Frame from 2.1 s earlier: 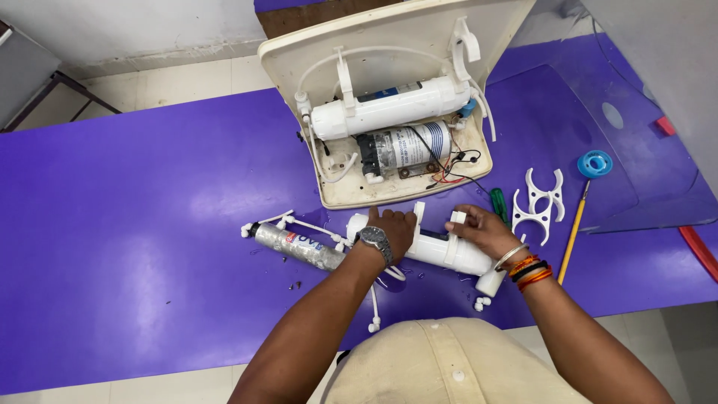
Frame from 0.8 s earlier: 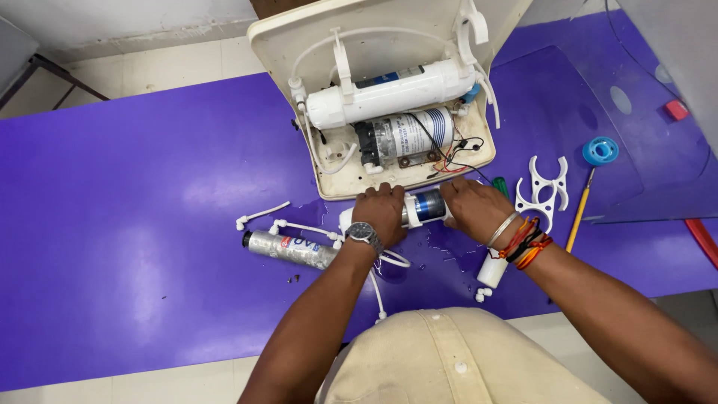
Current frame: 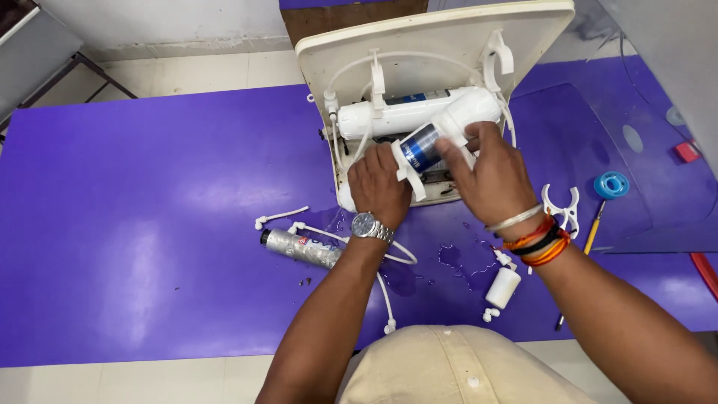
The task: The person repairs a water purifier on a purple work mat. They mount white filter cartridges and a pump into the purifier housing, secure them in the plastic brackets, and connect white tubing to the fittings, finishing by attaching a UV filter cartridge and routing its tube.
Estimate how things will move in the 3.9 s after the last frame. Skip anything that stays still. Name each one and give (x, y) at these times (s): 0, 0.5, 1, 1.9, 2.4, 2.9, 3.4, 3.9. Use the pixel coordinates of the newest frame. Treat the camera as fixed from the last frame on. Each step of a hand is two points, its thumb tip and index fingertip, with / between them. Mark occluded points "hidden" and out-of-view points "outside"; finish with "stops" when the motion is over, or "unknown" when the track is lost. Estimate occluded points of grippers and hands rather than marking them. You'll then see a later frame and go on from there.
white filter cartridge with blue and silver label: (417, 150) (418, 153) (440, 157) (446, 143) (431, 145) (446, 174) (465, 196) (498, 182)
white plastic double clamp: (455, 139) (460, 157) (488, 175) (463, 232) stops
white plastic double clamp: (408, 172) (413, 172) (428, 171) (448, 168) (449, 243) (450, 254) stops
left hand: (400, 178)/(389, 148) (389, 159)/(390, 144) (410, 167)/(418, 142) (430, 141)/(425, 132) (400, 151)/(410, 137) (423, 169)/(430, 157) (444, 208)/(449, 170) (375, 173)/(374, 163)
right hand: (440, 147)/(469, 127) (445, 144)/(442, 159) (483, 209)/(475, 188) (446, 130)/(432, 164) (444, 256)/(465, 232) (546, 172)/(521, 171) (530, 174)/(524, 178) (573, 161)/(562, 169)

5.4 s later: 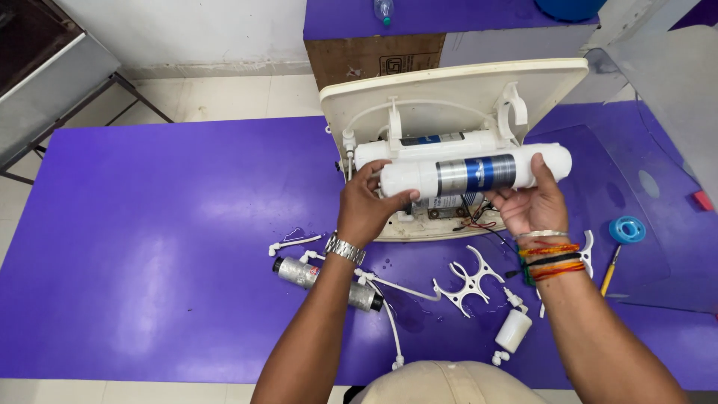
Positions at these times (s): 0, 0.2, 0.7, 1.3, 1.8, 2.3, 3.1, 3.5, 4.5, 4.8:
white filter cartridge with blue and silver label: (476, 174) (478, 187) (491, 172) (486, 157) (482, 159) (486, 161) (481, 153) (482, 159) (489, 152) (478, 139)
left hand: (416, 195)/(389, 164) (419, 211)/(392, 182) (480, 111)/(462, 84) (505, 101)/(493, 78) (478, 83)/(490, 79) (480, 82)/(490, 81) (481, 80)/(484, 81) (485, 80)/(487, 83) (490, 90)/(492, 90) (454, 98)/(461, 78)
right hand: (538, 159)/(515, 153) (521, 172)/(521, 160) (541, 139)/(547, 141) (552, 138)/(542, 143) (543, 141)/(542, 152) (549, 140)/(571, 157) (538, 113)/(564, 152) (534, 136)/(573, 144) (563, 131)/(550, 115) (503, 146)/(515, 144)

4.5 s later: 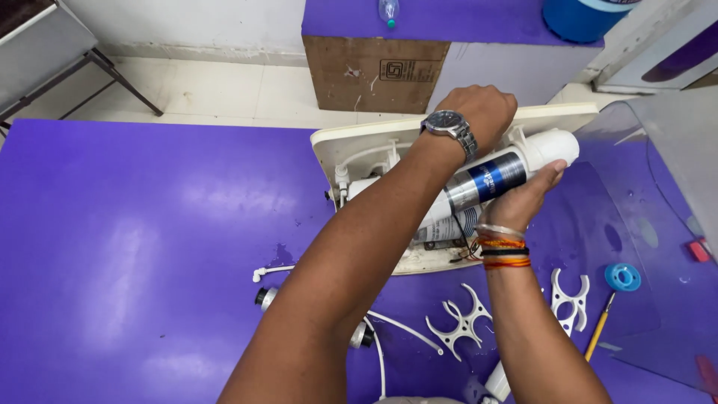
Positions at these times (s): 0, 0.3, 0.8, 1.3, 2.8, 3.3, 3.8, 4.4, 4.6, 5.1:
white filter cartridge with blue and silver label: (488, 181) (477, 172) (476, 186) (464, 179) stops
cream water purifier housing: (442, 185) (436, 179) (434, 185) (429, 183) (434, 195) (422, 201) stops
left hand: (496, 119)/(498, 118) (457, 126)/(466, 104) (412, 135)/(407, 110) (408, 134)/(407, 111) (435, 127)/(405, 123) (342, 180)/(341, 167) (359, 163)/(364, 157) (328, 200)/(323, 194) (339, 182)/(336, 174) (352, 166)/(352, 163)
right hand: (570, 170)/(556, 146) (505, 180)/(517, 175) (442, 159)/(453, 159) (459, 160)/(461, 168) (508, 310)/(505, 294) (503, 339)/(497, 329) (474, 354)/(472, 337) (465, 353)/(463, 337) (466, 354)/(463, 339) (458, 350)/(457, 334)

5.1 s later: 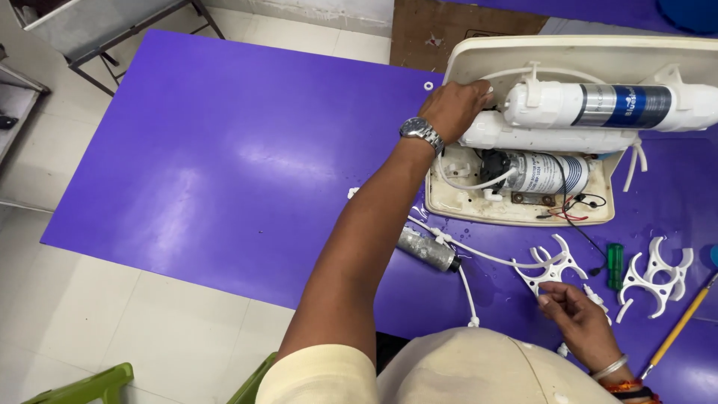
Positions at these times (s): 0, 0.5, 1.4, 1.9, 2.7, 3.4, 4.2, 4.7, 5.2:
small white elbow fitting: (563, 350) (563, 350) (563, 350) (566, 355) (545, 249) (519, 89) (496, 105) stops
left hand: (490, 97)/(486, 97) (500, 102)/(501, 97) (426, 245)/(431, 236) (443, 264)/(447, 255) (510, 245)/(513, 228) (491, 110)/(492, 99) (489, 111)/(490, 98) (485, 113)/(487, 104) (479, 114)/(487, 100)
right hand: (546, 303)/(543, 291) (542, 320)/(540, 305) (683, 285)/(687, 280) (581, 361)/(567, 336) (551, 261)/(552, 242) (530, 96)/(534, 67) (505, 110)/(496, 96) (500, 112)/(493, 102) (495, 112)/(500, 100)

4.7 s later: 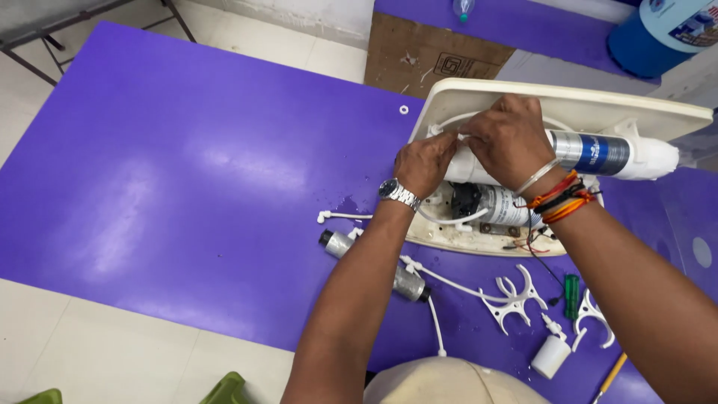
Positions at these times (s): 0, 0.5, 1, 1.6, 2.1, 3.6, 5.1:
small white elbow fitting: (463, 137) (464, 134) (463, 133) (461, 131) (460, 131) (467, 152) (473, 134)
left hand: (454, 141)/(456, 132) (449, 142)/(456, 129) (452, 142)/(454, 126) (452, 143)/(454, 129) (453, 143)/(454, 131) (468, 161)/(475, 138) (466, 155)/(469, 120)
right hand: (469, 142)/(462, 131) (464, 141)/(469, 130) (463, 141)/(466, 129) (463, 136)/(464, 128) (465, 134)/(474, 136) (522, 166)/(534, 120) (519, 161)/(538, 115)

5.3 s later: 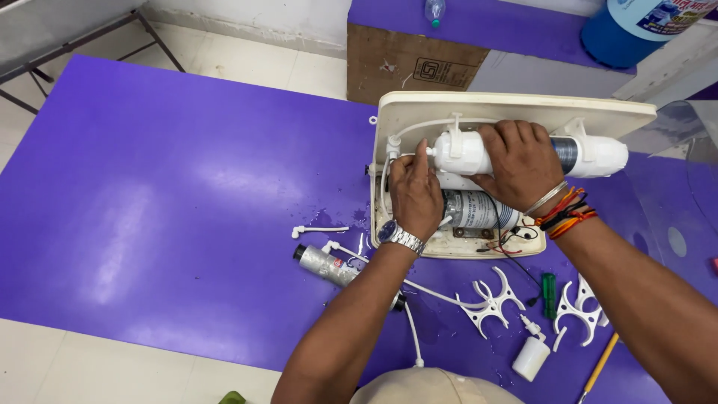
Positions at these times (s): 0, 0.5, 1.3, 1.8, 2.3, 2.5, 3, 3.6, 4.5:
white filter cartridge with blue and silver label: (531, 155) (538, 158) (546, 160) (539, 163) (539, 164) (538, 160) (546, 164) (555, 155) (537, 162)
left hand: (429, 174)/(423, 140) (438, 180)/(425, 140) (523, 185)/(531, 141) (497, 184)/(524, 141) (494, 183)/(522, 143) (492, 182)/(522, 140) (504, 185)/(538, 138) (520, 174)/(538, 127) (524, 191)/(500, 91)
right hand: (474, 176)/(480, 129) (476, 179)/(487, 134) (555, 360)/(575, 340) (574, 358)/(582, 347) (532, 364)/(534, 351) (491, 361)/(489, 346) (522, 359)/(520, 344) (552, 357)/(549, 340) (620, 155)/(602, 161)

